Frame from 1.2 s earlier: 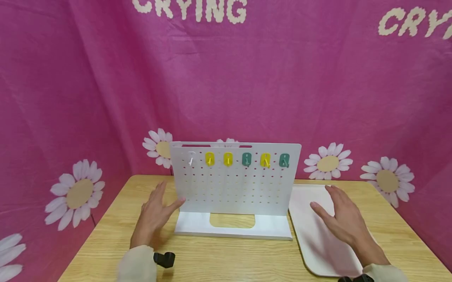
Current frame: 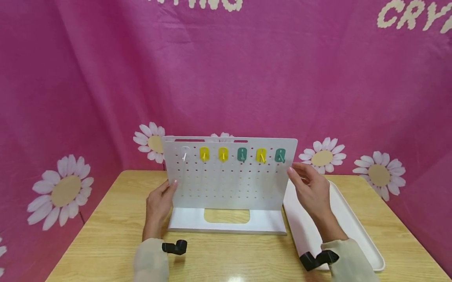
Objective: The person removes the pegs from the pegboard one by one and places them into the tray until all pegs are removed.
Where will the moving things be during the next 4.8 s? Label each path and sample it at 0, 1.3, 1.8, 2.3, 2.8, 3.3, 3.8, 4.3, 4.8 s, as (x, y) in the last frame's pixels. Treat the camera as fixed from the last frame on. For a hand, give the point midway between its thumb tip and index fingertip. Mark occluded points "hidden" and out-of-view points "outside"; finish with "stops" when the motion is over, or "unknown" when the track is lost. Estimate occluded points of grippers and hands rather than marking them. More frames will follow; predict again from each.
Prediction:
green peg hook: (280, 155) (299, 162) (313, 191) (313, 210) (310, 221) (314, 221) stops
right hand: (290, 166) (298, 166) (312, 194) (311, 214) (310, 210) (296, 188) (274, 169) (263, 162) (265, 160)

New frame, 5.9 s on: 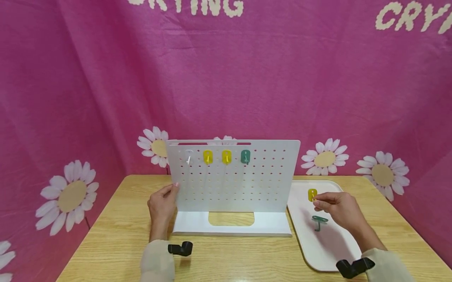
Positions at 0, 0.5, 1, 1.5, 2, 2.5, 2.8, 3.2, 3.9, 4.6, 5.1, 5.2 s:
yellow peg hook: (312, 194) (314, 210) (304, 208) stops
green peg hook: (245, 157) (245, 157) (245, 157) (245, 157) (245, 157) (245, 157) (245, 156) (248, 152) (286, 168) (309, 198) (311, 211) (311, 212)
right hand: (312, 198) (315, 212) (315, 204) (297, 185) (264, 172) (248, 163) (246, 163) (248, 161) (286, 176) (308, 200) (313, 205) (311, 203)

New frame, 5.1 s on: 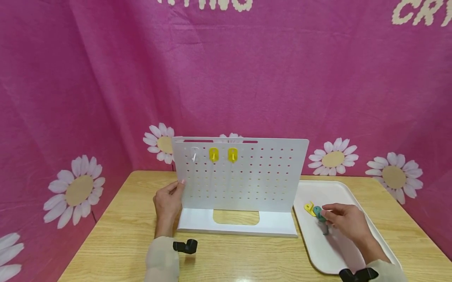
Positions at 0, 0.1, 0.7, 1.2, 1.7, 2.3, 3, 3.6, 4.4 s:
green peg hook: (318, 212) (318, 213) (323, 212) (329, 210) stops
yellow peg hook: (232, 154) (232, 154) (232, 154) (232, 154) (232, 154) (234, 152) (277, 168) (312, 192) (313, 217)
right hand: (320, 206) (318, 204) (288, 182) (256, 168) (237, 162) (233, 162) (277, 177) (310, 197) (315, 203)

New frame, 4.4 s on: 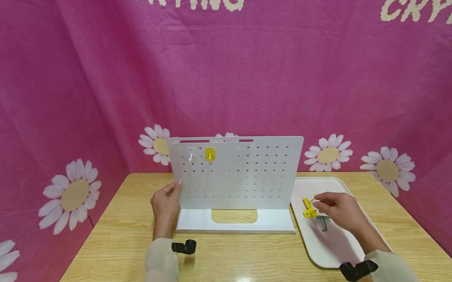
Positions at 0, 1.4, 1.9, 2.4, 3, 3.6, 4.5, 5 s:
yellow peg hook: (210, 154) (210, 154) (210, 153) (213, 150) (261, 165) (309, 190) (317, 212) (317, 212)
right hand: (312, 199) (223, 163) (210, 161) (215, 159) (262, 174) (309, 194) (300, 197) (254, 183)

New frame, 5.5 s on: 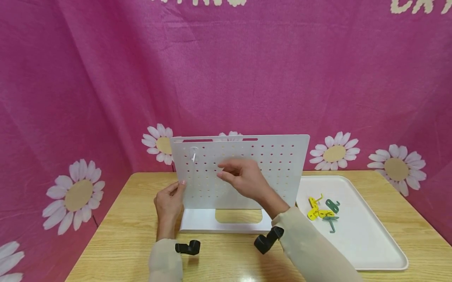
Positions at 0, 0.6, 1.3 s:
white peg hook: (194, 154) (194, 153) (205, 152)
right hand: (221, 170) (193, 161) (207, 161)

